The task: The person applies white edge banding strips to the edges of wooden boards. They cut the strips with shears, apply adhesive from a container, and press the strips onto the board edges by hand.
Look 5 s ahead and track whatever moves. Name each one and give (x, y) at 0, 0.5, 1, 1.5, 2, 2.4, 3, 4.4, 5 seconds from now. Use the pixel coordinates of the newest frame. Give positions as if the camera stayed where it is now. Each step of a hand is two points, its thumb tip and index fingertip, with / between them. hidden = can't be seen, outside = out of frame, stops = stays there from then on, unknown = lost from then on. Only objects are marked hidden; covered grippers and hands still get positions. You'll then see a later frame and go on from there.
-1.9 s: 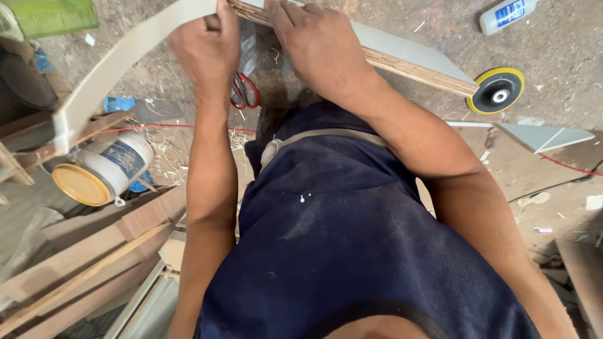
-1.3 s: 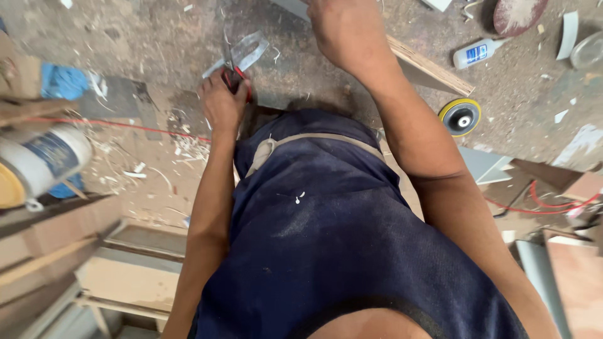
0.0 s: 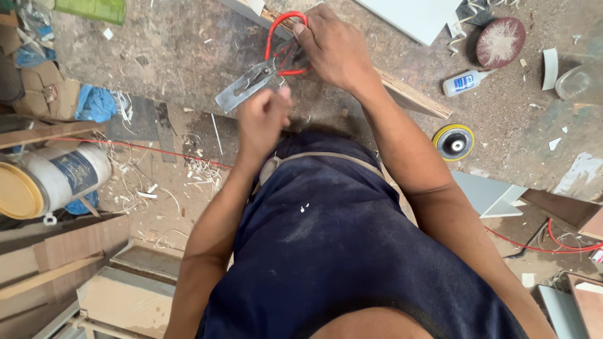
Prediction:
red-handled shears: (281, 52) (301, 46) (277, 28) (284, 16) (283, 41) (267, 44) (207, 65) (144, 55) (175, 39)
white edge banding strip: (253, 6) (271, 25) (259, 42) (266, 14) outside outside outside outside (307, 0)
long plywood board: (334, 52) (319, 51) (308, 50) (301, 42) (297, 46) (294, 49) (284, 43) (271, 40) (271, 30)
flat slotted metal blade: (245, 86) (220, 95) (220, 95) (220, 95) (220, 95) (220, 95) (220, 95) (265, 89) (274, 88)
left hand: (291, 89)/(287, 103) (303, 77)/(287, 44) (280, 63)/(284, 46) (276, 57)/(263, 21) (294, 77)/(270, 29) (278, 70)/(254, 29) (216, 84)/(196, 58) (244, 79)/(250, 86) (190, 31)/(185, 34)
right hand: (297, 28)/(305, 31) (321, 12)/outside (315, 23)/outside (313, 20)/outside (310, 20)/outside (318, 32)/outside (292, 30)/(284, 0) (270, 37)/outside (277, 43)/(274, 5)

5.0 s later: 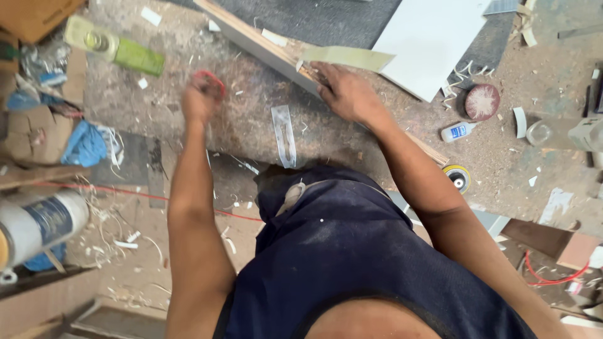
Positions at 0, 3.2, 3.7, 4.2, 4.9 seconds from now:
red-handled shears: (209, 89) (276, 115) (278, 124) (260, 120) (298, 113)
white edge banding strip: (347, 57) hidden hidden (326, 53) (405, 37)
long plywood board: (311, 80) (348, 84) stops
left hand: (218, 83)/(212, 86) (274, 126)/(262, 113) (278, 92)/(274, 91) (260, 137)/(244, 123) (295, 128)/(299, 112)

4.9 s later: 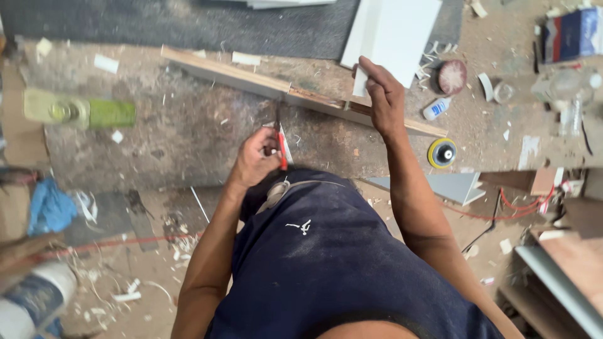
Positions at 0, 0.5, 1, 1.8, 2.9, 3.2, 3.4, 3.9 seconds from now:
red-handled shears: (280, 137) (331, 68) (341, 52) (341, 65) (339, 70) (328, 65) (321, 52) (315, 53)
white edge banding strip: (367, 42) (426, 36) (436, 72) (441, 74) (436, 80) (383, 39) (399, 26) (419, 138)
left hand: (280, 151)/(280, 135) (334, 73)/(340, 50) (339, 64)/(329, 58) (336, 75)/(327, 74) (337, 78)/(328, 78) (340, 66)/(333, 67) (337, 62)/(335, 40) (331, 59)/(329, 38)
right hand: (370, 80)/(363, 59) (386, 71)/(389, 56) (385, 29)/(388, 21) (373, 45)/(375, 43) (371, 49)/(371, 50) (378, 43)/(375, 43) (395, 32)/(392, 20) (445, 32)/(434, 25)

